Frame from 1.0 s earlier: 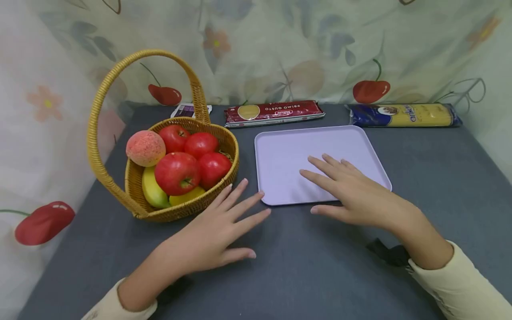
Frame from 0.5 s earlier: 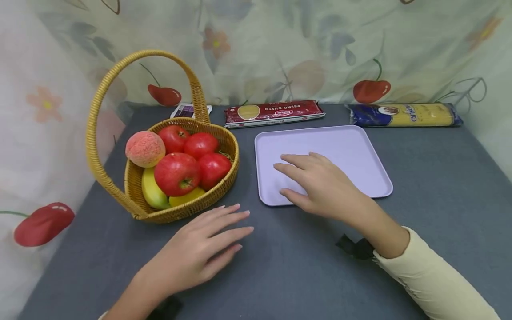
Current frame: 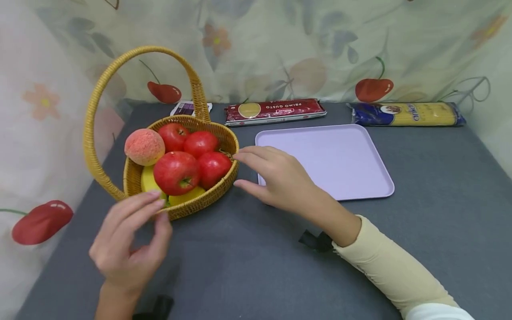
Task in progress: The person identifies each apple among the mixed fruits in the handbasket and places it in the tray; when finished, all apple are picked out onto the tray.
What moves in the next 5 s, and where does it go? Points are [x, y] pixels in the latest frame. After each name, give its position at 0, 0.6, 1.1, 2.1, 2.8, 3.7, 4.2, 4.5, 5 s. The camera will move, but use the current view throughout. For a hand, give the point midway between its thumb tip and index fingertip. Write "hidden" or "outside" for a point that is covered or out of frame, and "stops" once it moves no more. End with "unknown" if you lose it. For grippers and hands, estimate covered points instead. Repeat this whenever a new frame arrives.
red apple: [176, 172] [176, 172] [176, 173] [178, 165] [199, 134] [215, 125] [238, 119] [254, 115] [266, 121]
left hand: [167, 204] [119, 183] [136, 190] stops
right hand: [235, 172] [191, 174] [176, 177] [180, 162] [205, 121] [215, 123] [237, 117] [251, 115] [264, 122]

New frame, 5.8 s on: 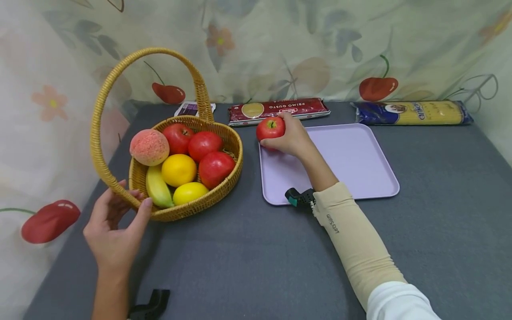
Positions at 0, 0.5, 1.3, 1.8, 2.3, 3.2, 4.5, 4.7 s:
red apple: [205, 145] [205, 145] [199, 145] [199, 145] [197, 147] [174, 176] [190, 180] [193, 184]
right hand: [270, 130] [261, 119] [195, 146] [198, 152] [190, 150] [162, 177] [185, 184] [186, 186]

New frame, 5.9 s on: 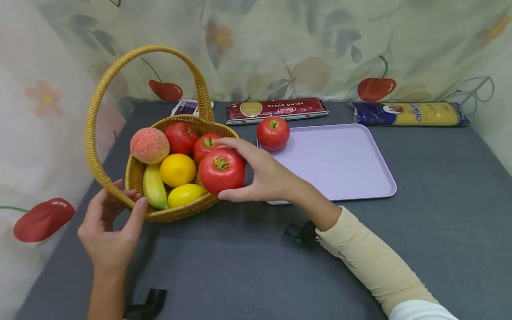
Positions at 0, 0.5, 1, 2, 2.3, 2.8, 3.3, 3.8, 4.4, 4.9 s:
red apple: [222, 172] [255, 137] [301, 110] [306, 127] [306, 130] stops
right hand: [221, 168] [253, 133] [298, 107] [305, 124] [305, 124] [303, 127] [290, 124] [226, 145] [201, 151] [203, 152]

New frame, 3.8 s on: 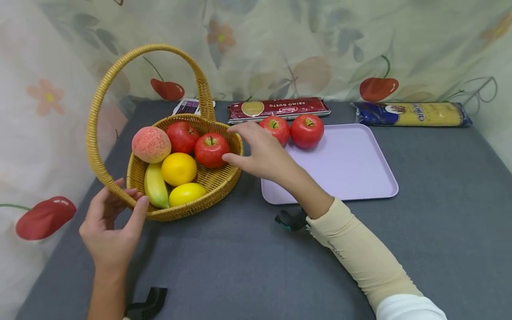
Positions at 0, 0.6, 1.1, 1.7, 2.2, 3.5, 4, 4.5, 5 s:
red apple: [212, 150] [206, 151] [206, 150] [203, 147] [201, 145] [221, 159] [245, 160] [280, 149] [326, 119]
right hand: [227, 145] [203, 150] [205, 151] [201, 146] [199, 144] [218, 159] [241, 161] [274, 151] [319, 119]

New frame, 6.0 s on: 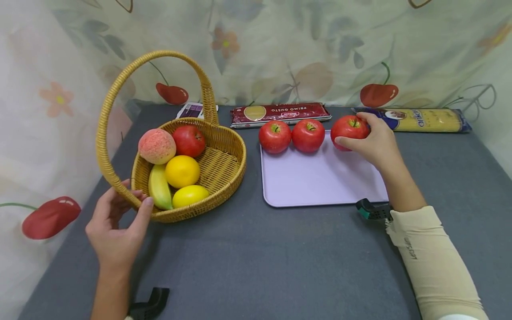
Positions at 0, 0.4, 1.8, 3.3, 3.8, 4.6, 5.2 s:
red apple: [350, 132] [342, 140] [340, 133] stops
red apple: [188, 141] [188, 141] [188, 141] [185, 142] [185, 139] [185, 124] [185, 129]
right hand: [344, 126] [339, 135] [339, 125] [185, 142] [186, 141] [184, 124] [184, 129]

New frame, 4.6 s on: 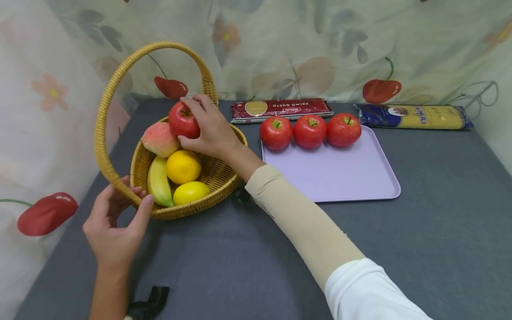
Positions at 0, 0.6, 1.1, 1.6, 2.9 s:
red apple: [186, 120] [186, 125] [202, 130] [219, 132] hidden
right hand: [184, 120] [185, 124] [198, 130] [216, 133] unknown

